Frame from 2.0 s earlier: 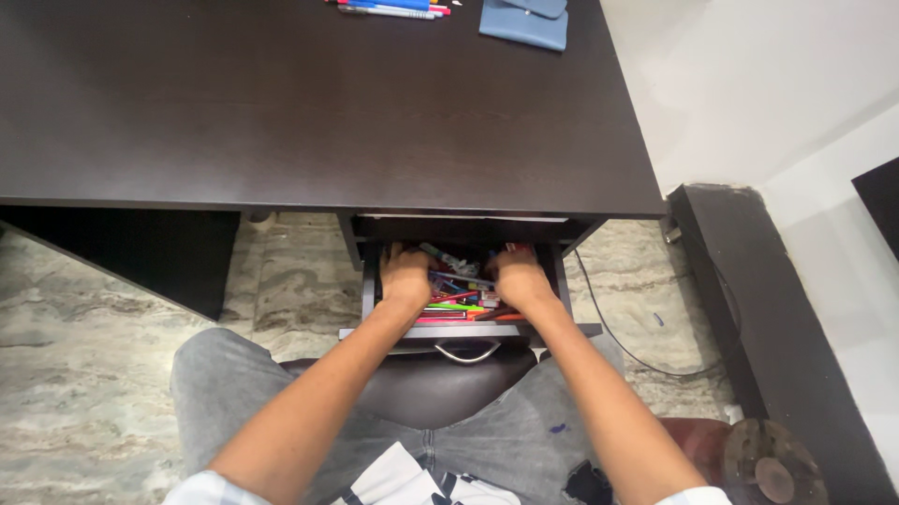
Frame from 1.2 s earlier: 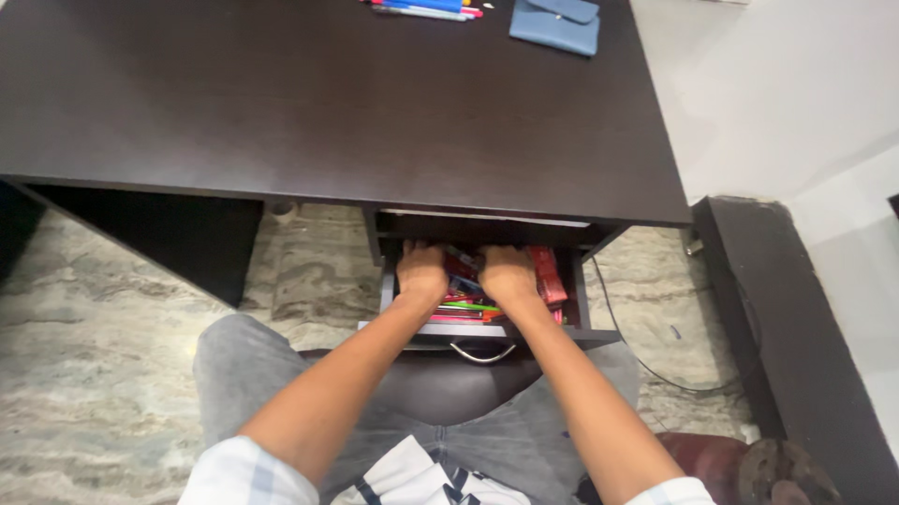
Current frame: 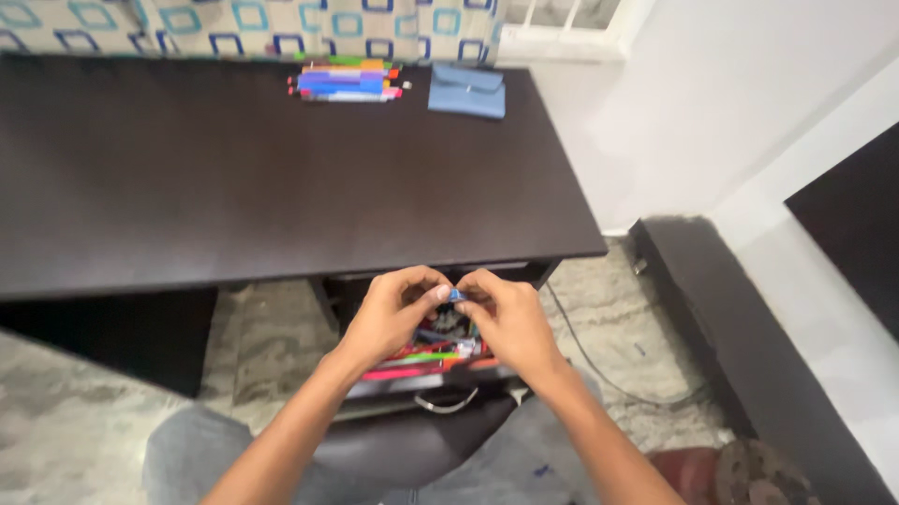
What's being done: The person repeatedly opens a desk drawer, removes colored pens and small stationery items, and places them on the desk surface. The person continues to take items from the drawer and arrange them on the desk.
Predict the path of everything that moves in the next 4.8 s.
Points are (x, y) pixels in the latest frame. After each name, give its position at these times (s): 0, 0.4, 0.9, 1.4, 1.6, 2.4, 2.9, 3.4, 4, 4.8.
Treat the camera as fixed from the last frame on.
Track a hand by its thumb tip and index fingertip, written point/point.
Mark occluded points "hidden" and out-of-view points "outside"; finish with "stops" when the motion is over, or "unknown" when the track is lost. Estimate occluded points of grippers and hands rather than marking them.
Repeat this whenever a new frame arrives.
blue pouch: (466, 93) (466, 93) (466, 93) (466, 93) (466, 93) (494, 92) stops
blue and white eraser: (455, 295) (476, 204) (461, 136) (473, 112) (469, 106) (434, 85) stops
left hand: (447, 292)/(450, 295) (438, 210)/(430, 198) (430, 132)/(416, 105) (467, 105)/(449, 99) (451, 100)/(446, 96) (402, 113)/(403, 104) (420, 114)/(418, 103) (428, 224)/(432, 217) (424, 329)/(428, 320) (429, 335)/(443, 324)
right hand: (460, 303)/(462, 288) (477, 209)/(477, 183) (462, 143)/(465, 127) (472, 121)/(480, 109) (467, 108)/(476, 99) (432, 99)/(439, 93) (436, 117)/(438, 100) (431, 234)/(434, 222) (489, 338)/(479, 324) (463, 335)/(464, 329)

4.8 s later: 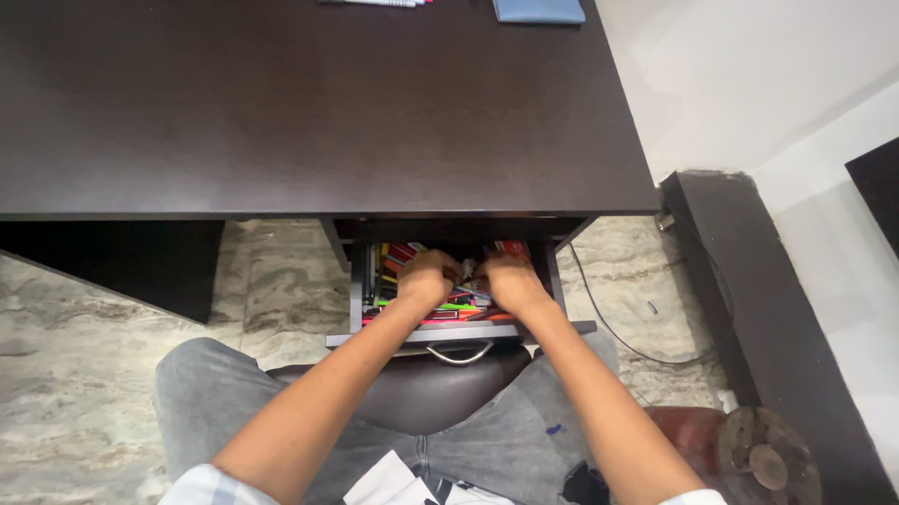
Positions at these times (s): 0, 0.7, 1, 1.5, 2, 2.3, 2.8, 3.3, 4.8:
lime green and white eraser: hidden (480, 270) (504, 217) (489, 70) outside outside stops
left hand: (446, 281)/(461, 271) (467, 269)/(467, 261) (491, 220)/(494, 214) (469, 78)/(463, 64) (453, 17)/(452, 23) (457, 12)/(456, 16) (477, 34)/(473, 28) (467, 138)/(467, 138) (467, 279)/(476, 269)
right hand: (481, 284)/(483, 277) (488, 269)/(485, 260) (516, 242)/(515, 215) (495, 74)/(501, 60) outside outside (500, 12)/(498, 1) (481, 131)/(483, 112) (509, 278)/(493, 270)

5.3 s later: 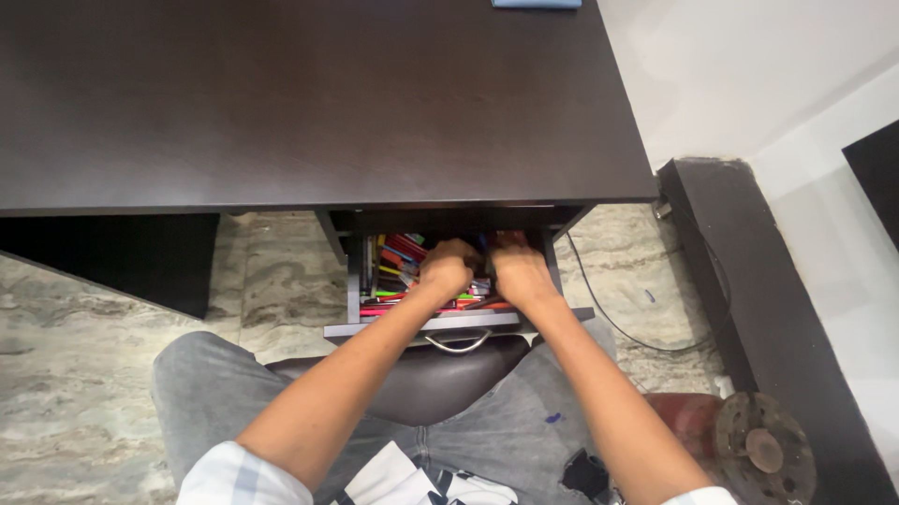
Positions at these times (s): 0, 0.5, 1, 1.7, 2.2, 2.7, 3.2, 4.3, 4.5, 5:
multicolored striped eraser: hidden (495, 253) (523, 144) (488, 1) outside outside stops
left hand: (465, 271)/(482, 259) (484, 253)/(488, 245) (518, 136)/(523, 127) (459, 21)/outside outside outside (483, 124)/(487, 121) (443, 257)/(452, 245) (454, 261)/(466, 249) (461, 266)/(464, 261)
right hand: (504, 266)/(492, 244) (496, 262)/(498, 242) (535, 166)/(533, 119) (492, 1)/outside outside outside (491, 137)/(493, 127) (508, 263)/(497, 256) (491, 265)/(483, 259) (496, 272)/(472, 261)

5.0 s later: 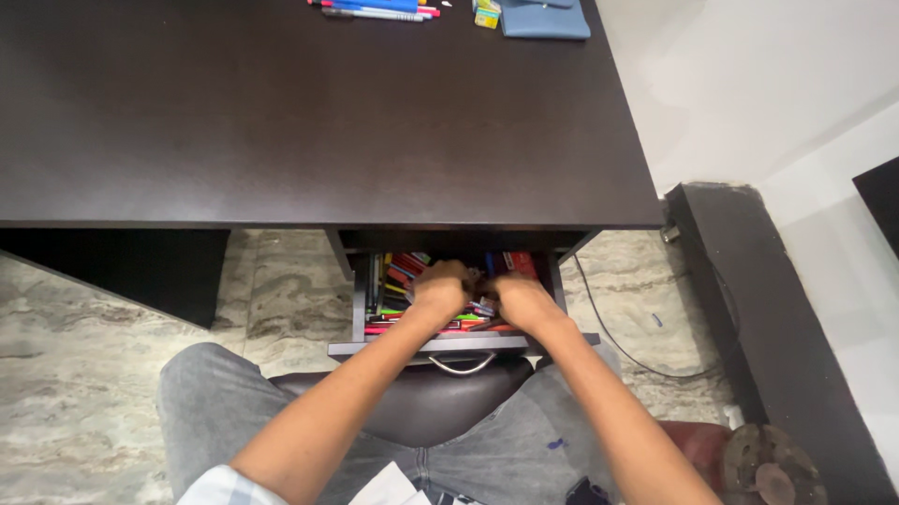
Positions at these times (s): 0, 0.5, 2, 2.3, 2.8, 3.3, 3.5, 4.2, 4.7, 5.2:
white and red eraser: hidden hidden (503, 74) (492, 33) (471, 20) stops
left hand: (467, 293)/(470, 288) (478, 297)/(478, 286) (482, 75)/(479, 72) (472, 38)/(471, 37) (472, 34)/(470, 30) (482, 69)/(482, 62) (483, 113)/(487, 105) (470, 308)/(482, 292) (451, 293)/(457, 281) (448, 296)/(458, 291)
right hand: (501, 301)/(478, 288) (497, 295)/(489, 286) (502, 87)/(512, 50) (491, 46)/(501, 5) (479, 39)/outside (488, 69)/(494, 25) (492, 111)/(501, 60) (477, 305)/(482, 290) (503, 300)/(497, 291) (498, 291)/(482, 283)

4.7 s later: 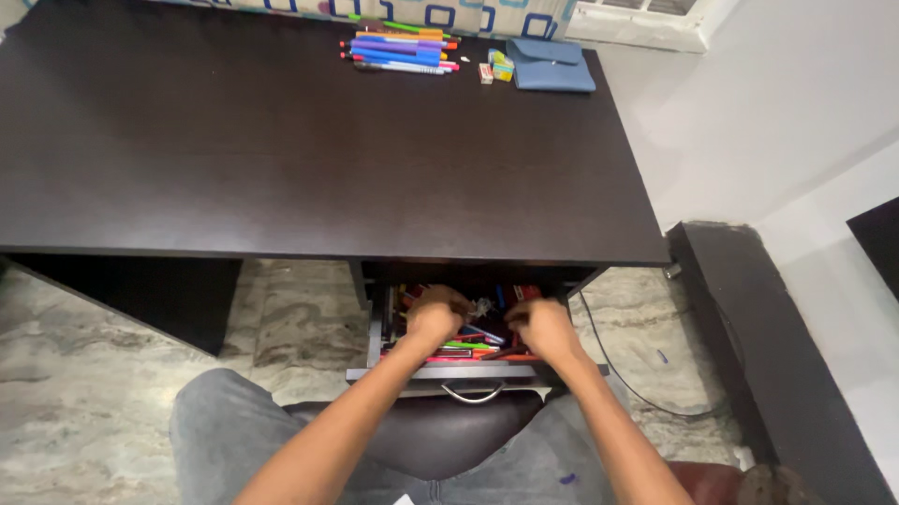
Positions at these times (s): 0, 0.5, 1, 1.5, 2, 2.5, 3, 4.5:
pink and white eraser: hidden hidden hidden (524, 291) (514, 156) (510, 91) (502, 62) (500, 61)
left hand: (466, 320)/(470, 307) (462, 322)/(472, 317) (477, 315)/(480, 307) (519, 295)/(520, 292) (512, 145)/(507, 140) (482, 98)/(481, 95) (480, 73)/(478, 69) (492, 344)/(505, 332)
right hand: (517, 326)/(511, 317) (511, 317)/(495, 309) (508, 322)/(504, 314) (534, 303)/(530, 289) (520, 173)/(521, 133) (508, 104)/(518, 72) (500, 79)/(502, 43) (506, 346)/(495, 317)

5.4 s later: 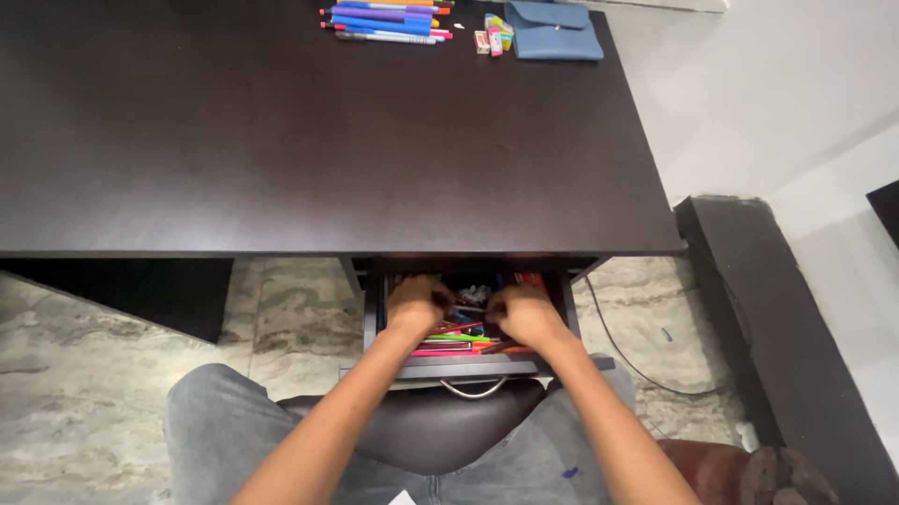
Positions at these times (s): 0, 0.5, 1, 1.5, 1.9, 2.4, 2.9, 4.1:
bright blue eraser: hidden hidden hidden hidden (537, 295) (520, 167) (523, 67) (517, 28)
left hand: (444, 308)/(454, 300) (442, 305)/(445, 292) (446, 315)/(460, 300) (474, 308)/(477, 290) (504, 334)/(519, 299) (503, 187)/(509, 155) (476, 87)/(478, 81) (498, 99)/(498, 92)
right hand: (491, 317)/(491, 311) (486, 321)/(469, 305) (496, 330)/(479, 287) (499, 314)/(491, 282) (544, 299)/(530, 282) (518, 185)/(518, 149) (518, 90)/(524, 46) (514, 88)/(509, 80)

